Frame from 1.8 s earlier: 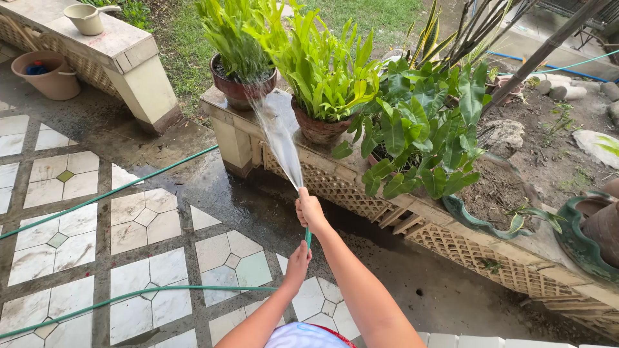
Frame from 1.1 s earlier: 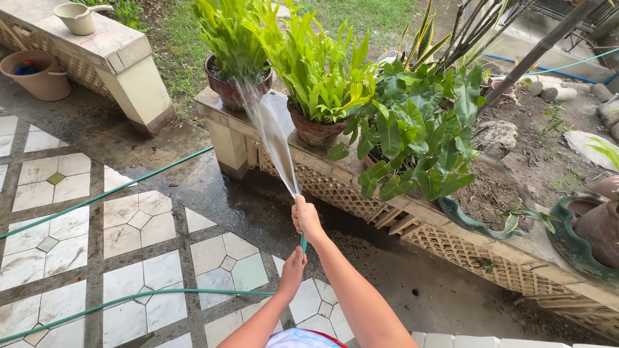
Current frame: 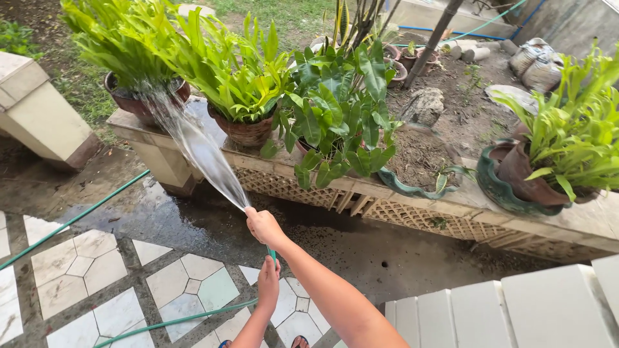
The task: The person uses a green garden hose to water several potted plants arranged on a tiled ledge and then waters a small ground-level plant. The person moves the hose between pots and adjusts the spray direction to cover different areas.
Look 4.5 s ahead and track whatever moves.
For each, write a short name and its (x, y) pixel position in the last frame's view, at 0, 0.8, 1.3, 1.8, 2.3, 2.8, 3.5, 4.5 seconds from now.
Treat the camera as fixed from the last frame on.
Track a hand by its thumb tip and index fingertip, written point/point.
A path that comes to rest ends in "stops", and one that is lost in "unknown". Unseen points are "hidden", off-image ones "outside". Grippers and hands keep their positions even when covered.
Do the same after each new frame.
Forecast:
green garden hose: (272, 253) (321, 252) (320, 250) (328, 245) (325, 245) (328, 250) (327, 252) (359, 266)
left hand: (267, 257)/(280, 271) (315, 258)/(321, 277) (315, 254)/(321, 272) (322, 250)/(329, 268) (318, 250)/(325, 269) (322, 255)/(327, 274) (321, 257)/(326, 275) (351, 270)/(350, 290)
right hand: (248, 209)/(256, 232) (316, 204)/(319, 225) (313, 201)/(317, 220) (318, 198)/(322, 217) (318, 197)/(321, 216) (323, 201)/(327, 220) (322, 204)/(324, 224) (368, 219)/(366, 238)

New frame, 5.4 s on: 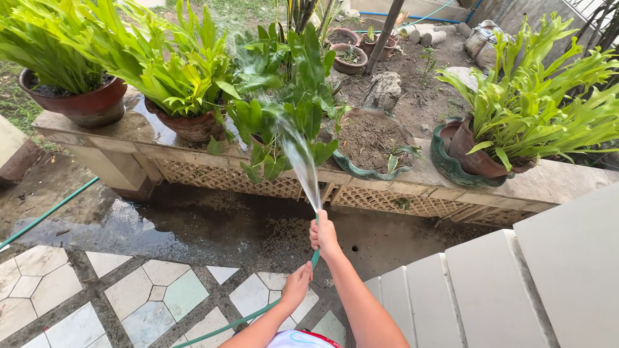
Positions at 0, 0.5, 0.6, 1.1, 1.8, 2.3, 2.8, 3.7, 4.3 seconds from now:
green garden hose: (315, 258) (321, 261) (320, 262) (331, 269) (345, 276) (353, 270) (340, 272) (326, 275) (348, 213)
left hand: (308, 263)/(309, 282) (314, 266)/(314, 284) (313, 267)/(314, 286) (322, 272)/(319, 292) (334, 280)/(329, 299) unknown
right hand: (321, 209)/(319, 229) (328, 212)/(325, 232) (325, 214)/(324, 233) (346, 223)/(342, 240) (370, 237)/(363, 253) (422, 216)/(411, 231) (408, 199)/(405, 217) (392, 197)/(389, 211) (372, 179)/(367, 191)

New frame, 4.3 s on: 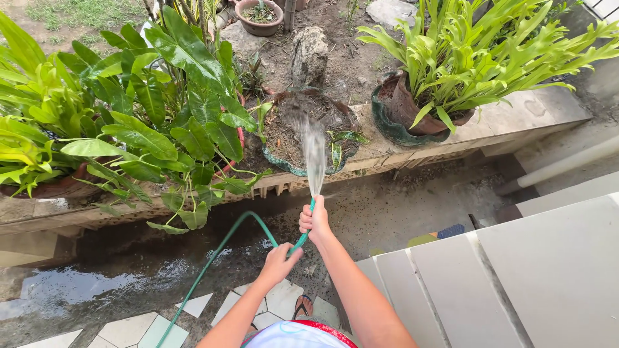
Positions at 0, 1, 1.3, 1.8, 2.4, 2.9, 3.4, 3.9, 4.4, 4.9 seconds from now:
green garden hose: (301, 242) (307, 257) (305, 262) (304, 263) (312, 270) (316, 280) (321, 283) (326, 290) stops
left hand: (299, 252)/(294, 255) (306, 264)/(305, 283) (306, 270)/(306, 287) (306, 269)/(306, 286) (313, 277)/(309, 295) (317, 288)/(312, 304) (320, 292)/(313, 303) (324, 299)/(315, 309) stops
right hand: (317, 195)/(314, 213) (310, 209)/(310, 228) (298, 218)/(302, 236) (298, 220)/(300, 237) (306, 225)/(310, 244) (309, 236)/(314, 253) (323, 239)/(324, 258) (333, 246)/(331, 266) stops

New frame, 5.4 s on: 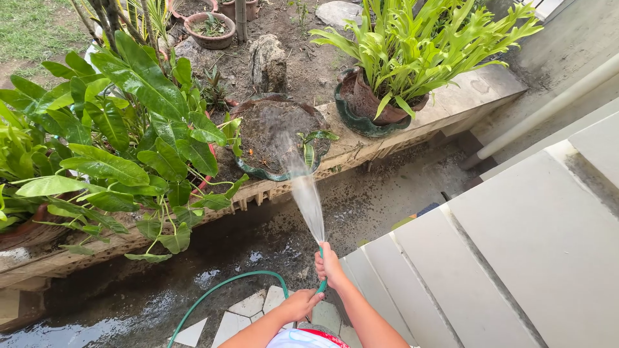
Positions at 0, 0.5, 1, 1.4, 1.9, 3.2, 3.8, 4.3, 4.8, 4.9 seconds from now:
green garden hose: (322, 286) (320, 288) (326, 263) (340, 232) (340, 229) (337, 235) (342, 232) (325, 229) (312, 235) (312, 236)
left hand: (321, 294)/(313, 304) (320, 295)/(313, 305) (323, 270)/(314, 280) (335, 239)/(323, 250) (335, 237)/(326, 250) (332, 242)/(325, 255) (336, 240)/(329, 253) (319, 239)/(311, 250) (306, 245)/(299, 257) (307, 245)/(300, 257)
right hand: (323, 241)/(325, 261) (313, 244)/(316, 263) (349, 221)/(342, 239) (370, 192)/(362, 211) (369, 190)/(361, 208) (362, 194)/(355, 211) (367, 190)/(359, 208) (354, 190)/(345, 207) (342, 195)/(332, 213) (343, 195)/(332, 213)

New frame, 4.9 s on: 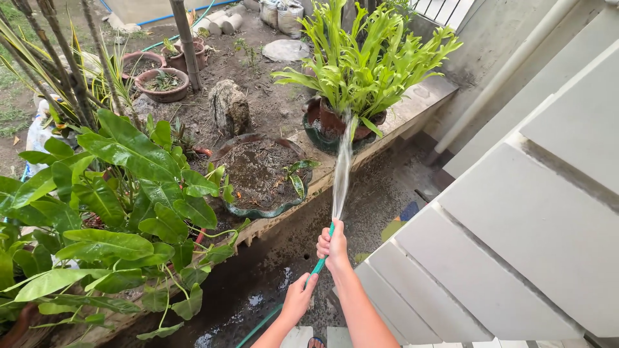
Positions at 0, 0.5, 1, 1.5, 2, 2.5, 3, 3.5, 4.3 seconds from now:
green garden hose: (318, 267) (325, 261) (328, 261) (331, 260) (332, 260) (336, 246) (343, 225) (334, 193) (319, 206)
left hand: (315, 276)/(311, 290) (321, 272)/(318, 285) (325, 270)/(323, 286) (328, 269)/(325, 284) (328, 270)/(325, 285) (333, 256)/(330, 271) (339, 233)/(337, 250) (329, 202)/(327, 224) (314, 216)/(313, 235)
right hand: (337, 218)/(332, 239) (341, 214)/(337, 234) (342, 214)/(339, 233) (346, 213)/(342, 232) (347, 214)/(343, 233) (354, 200)/(349, 220) (366, 174)/(359, 197) (357, 134)/(351, 161) (341, 153)/(334, 176)

